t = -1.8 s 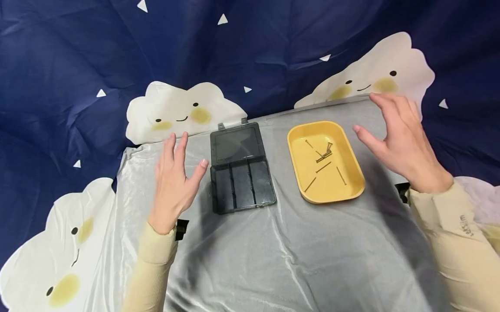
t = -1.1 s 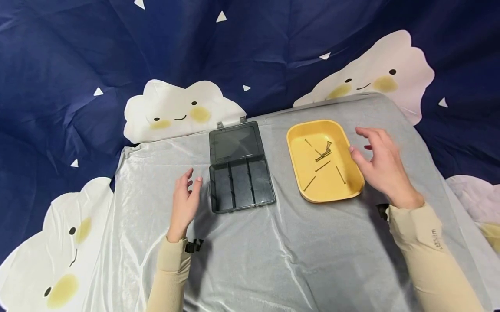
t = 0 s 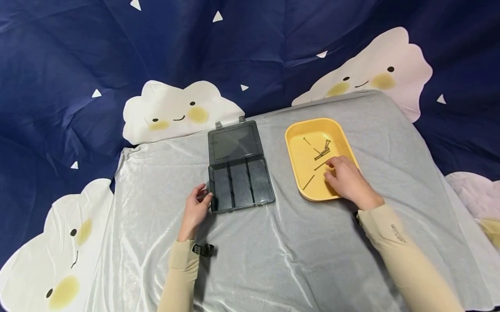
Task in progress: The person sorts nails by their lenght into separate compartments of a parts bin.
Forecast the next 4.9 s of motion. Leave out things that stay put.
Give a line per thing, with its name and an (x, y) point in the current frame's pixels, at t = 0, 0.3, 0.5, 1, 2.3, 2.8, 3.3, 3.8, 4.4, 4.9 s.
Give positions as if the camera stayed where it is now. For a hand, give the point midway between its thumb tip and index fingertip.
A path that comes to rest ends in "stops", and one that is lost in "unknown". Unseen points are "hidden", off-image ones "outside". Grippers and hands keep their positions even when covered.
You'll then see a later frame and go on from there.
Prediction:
long dark nail: (321, 165) (321, 165) (321, 165) (320, 169) (319, 175) (319, 175) (320, 171) (319, 168) (315, 161) (307, 155)
right hand: (332, 169) (326, 172) (326, 169) (328, 169) (329, 178) (329, 177) (330, 174) (329, 171) (324, 164) (315, 157)

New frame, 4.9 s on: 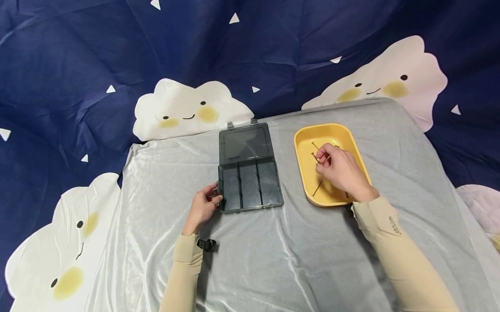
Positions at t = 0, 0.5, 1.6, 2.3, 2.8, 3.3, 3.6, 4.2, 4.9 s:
long dark nail: (317, 159) (303, 154) (261, 164) (251, 172) (249, 174) hidden hidden hidden hidden
right hand: (325, 162) (310, 157) (267, 167) (258, 173) (256, 174) (261, 168) (263, 165) (275, 159) (313, 164)

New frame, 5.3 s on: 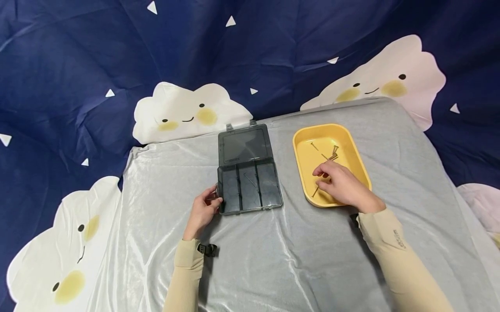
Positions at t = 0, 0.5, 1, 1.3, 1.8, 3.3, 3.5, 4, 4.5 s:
long dark nail: (316, 192) (316, 192) (317, 190) (316, 191) (320, 190) (322, 185) (322, 184) (325, 180) (326, 177)
right hand: (321, 179) (322, 187) (324, 192) (324, 190) (330, 190) (331, 186) (332, 186) (334, 184) (335, 179)

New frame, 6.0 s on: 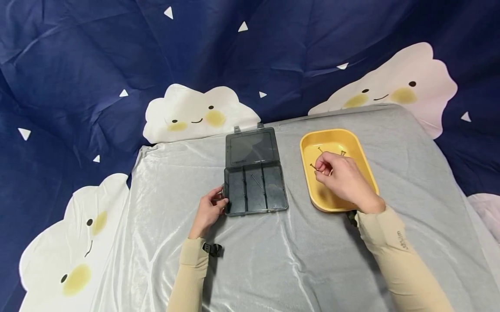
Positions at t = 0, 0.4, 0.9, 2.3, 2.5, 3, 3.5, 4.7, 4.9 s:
long dark nail: (316, 169) (304, 167) (290, 168) (259, 191) (257, 192) (255, 193) hidden hidden hidden
right hand: (324, 172) (313, 170) (296, 169) (265, 189) (263, 190) (261, 190) (265, 184) (311, 156) (326, 156)

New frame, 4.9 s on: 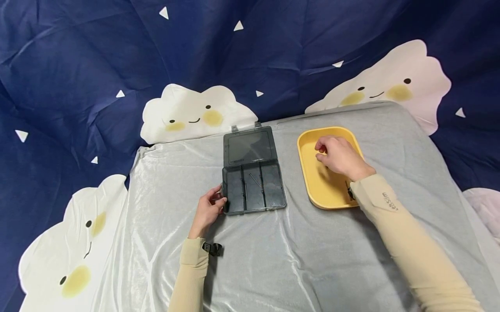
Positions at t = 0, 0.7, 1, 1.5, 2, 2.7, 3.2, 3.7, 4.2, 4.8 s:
long dark nail: (332, 164) (332, 164) (332, 164) (329, 168) (323, 174) (321, 174) (320, 170) (318, 164) (318, 160) (317, 155)
right hand: (323, 153) (336, 168) (335, 166) (335, 168) (330, 174) (327, 176) (326, 173) (325, 166) (326, 162) (326, 157)

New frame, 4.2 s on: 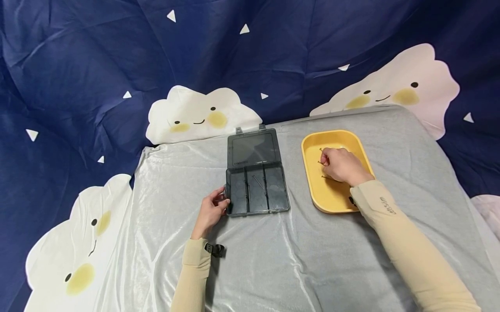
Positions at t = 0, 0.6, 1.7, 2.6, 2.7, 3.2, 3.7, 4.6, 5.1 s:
long dark nail: (323, 164) (322, 158) (294, 165) (266, 184) (264, 186) (261, 194) (260, 196) hidden hidden
right hand: (330, 166) (330, 160) (300, 166) (271, 186) (270, 187) (267, 191) (266, 193) (289, 174) (318, 170)

